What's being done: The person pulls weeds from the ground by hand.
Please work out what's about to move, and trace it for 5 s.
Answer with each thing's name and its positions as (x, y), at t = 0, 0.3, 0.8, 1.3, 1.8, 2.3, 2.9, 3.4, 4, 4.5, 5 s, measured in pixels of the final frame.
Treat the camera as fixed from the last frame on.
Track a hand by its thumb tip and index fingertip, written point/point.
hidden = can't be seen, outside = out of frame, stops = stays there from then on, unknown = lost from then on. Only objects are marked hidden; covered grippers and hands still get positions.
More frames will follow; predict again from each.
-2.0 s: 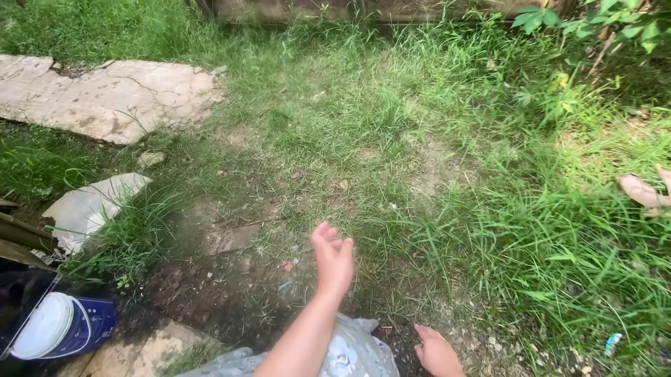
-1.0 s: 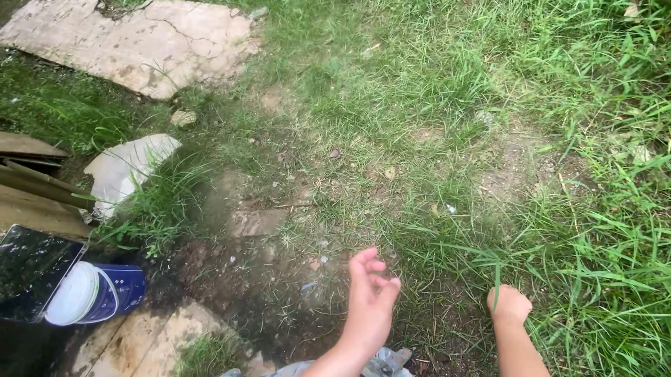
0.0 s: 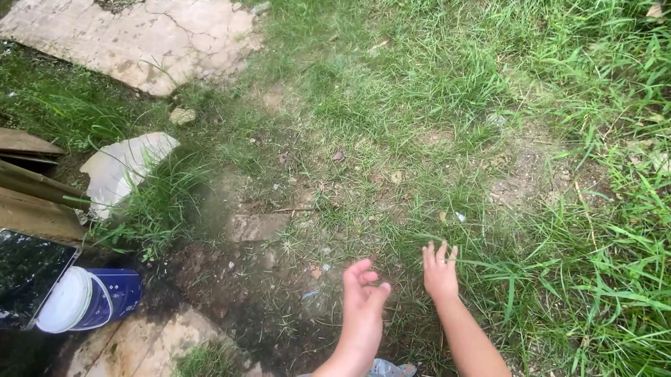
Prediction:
bunch of green grass weeds: hidden (446, 255) (442, 268) (431, 262) (431, 260) (453, 270) (429, 293) (452, 289) (466, 268) (416, 298) (410, 288)
left hand: (388, 288)/(370, 264) (385, 285)/(367, 262) (384, 283)/(370, 264) (382, 280)/(367, 263) (376, 277)/(361, 261) (376, 278)/(360, 262) (374, 279)/(358, 263) (375, 277)/(359, 262) (375, 278)/(360, 263) (377, 277)/(360, 261) (372, 278)/(354, 263)
right hand: (431, 268)/(424, 245) (440, 265)/(447, 252) (436, 282)/(436, 284) (406, 280)/(415, 252) (423, 271)/(424, 273) (442, 274)/(452, 284) (417, 299)/(422, 304) (430, 293)/(452, 319) (460, 278)/(460, 292) (403, 301)/(411, 309) (389, 305)/(408, 299)

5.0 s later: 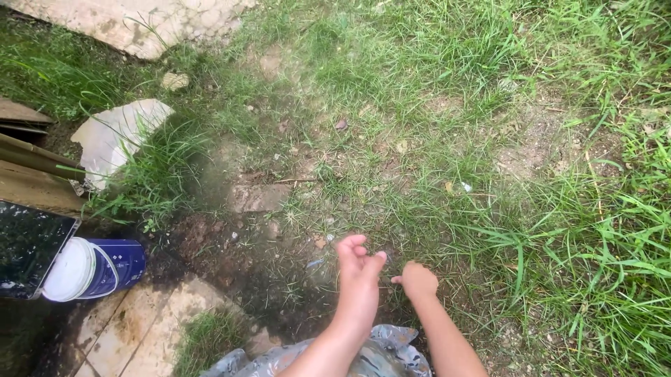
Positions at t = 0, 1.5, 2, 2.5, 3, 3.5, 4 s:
bunch of green grass weeds: (415, 262) (471, 272) (464, 302) (523, 304) (516, 309) (524, 277) (500, 300)
left hand: (382, 255)/(362, 238) (370, 258)/(353, 242) (376, 262)/(359, 243) (386, 260)/(370, 242) (390, 261)/(374, 242) (404, 261)/(388, 244) (404, 261)/(388, 243)
right hand: (393, 278)/(412, 272) (471, 275)/(474, 282) (458, 310)/(458, 312) (508, 314)/(520, 312) (510, 322)/(505, 323) (507, 284)/(512, 274) (494, 299)/(496, 318)

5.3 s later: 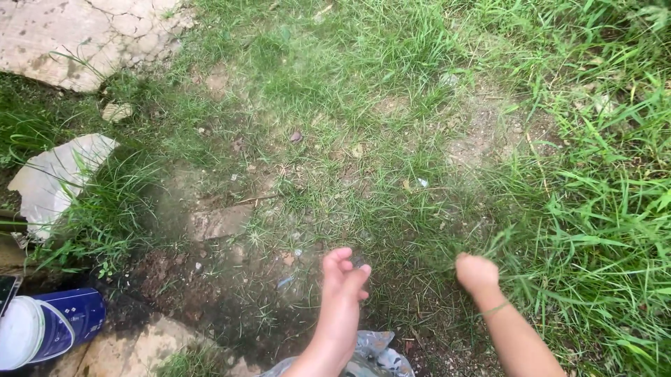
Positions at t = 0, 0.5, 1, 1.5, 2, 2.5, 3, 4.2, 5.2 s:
bunch of green grass weeds: (482, 253) (436, 258) (425, 205) (424, 215) (389, 210) (390, 219) (440, 203) (446, 215) (464, 234)
left hand: (363, 268)/(349, 251) (357, 265)/(345, 249) (359, 251)/(347, 240) (357, 251)/(345, 239) (354, 248)/(341, 236) (347, 249)/(335, 239) (352, 249)/(340, 238) (369, 247)/(358, 236) (369, 247)/(358, 237)
right hand: (468, 262)/(469, 268) (415, 258)/(413, 267) (418, 220)/(422, 208) (420, 231)/(421, 231) (373, 220)/(369, 205) (384, 229)/(385, 229) (446, 214)/(449, 201) (455, 215)/(456, 217) (472, 237)/(477, 235)

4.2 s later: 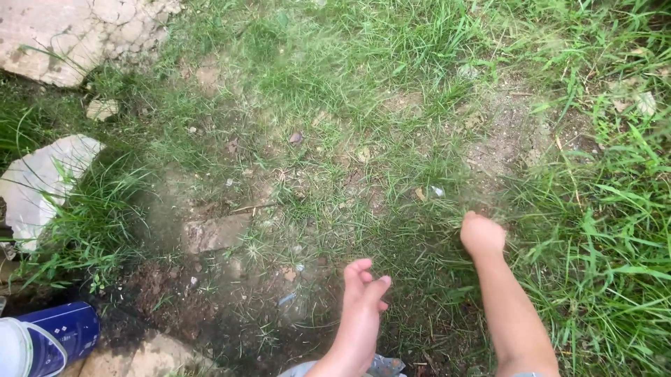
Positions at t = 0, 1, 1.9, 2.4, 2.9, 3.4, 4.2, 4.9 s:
bunch of green grass weeds: (461, 222) (481, 242) (467, 258) (525, 242) (549, 246) (524, 239) (519, 232) (443, 247)
left hand: (384, 279)/(370, 262) (384, 277)/(369, 261) (391, 277)/(378, 258) (393, 274)/(381, 256) (401, 273)/(388, 256) (395, 276)/(382, 259) (377, 287)/(365, 270) (371, 283)/(360, 265)
right hand: (472, 222)/(472, 224) (489, 246)/(494, 243) (470, 252)/(472, 248) (543, 256)/(542, 260) (519, 245)/(539, 269) (516, 264)/(520, 267) (486, 233)/(510, 259) (448, 272)/(447, 272)

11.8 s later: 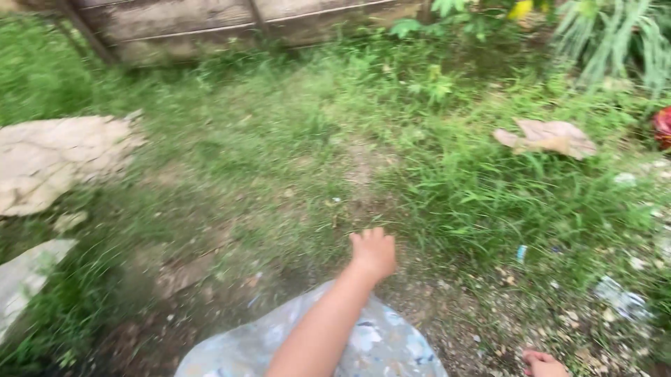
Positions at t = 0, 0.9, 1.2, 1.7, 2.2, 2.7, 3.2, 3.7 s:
small tuft of green grass: hidden (420, 264) (426, 272) (417, 284) (474, 234) (448, 263) (430, 258) (441, 211)
left hand: (387, 256)/(385, 242) (383, 211)/(375, 182) (375, 208)/(364, 183) (379, 210)/(367, 188) (383, 208)/(369, 191) (386, 210)/(372, 191) (394, 207)/(378, 190) (397, 201)/(383, 184)
right hand: (522, 349)/(523, 353) (399, 284)/(400, 264) (411, 285)/(434, 273) (409, 285)/(412, 294) (462, 230)/(456, 242) (433, 269)/(451, 272) (419, 276)/(424, 289) (428, 234)/(428, 218)

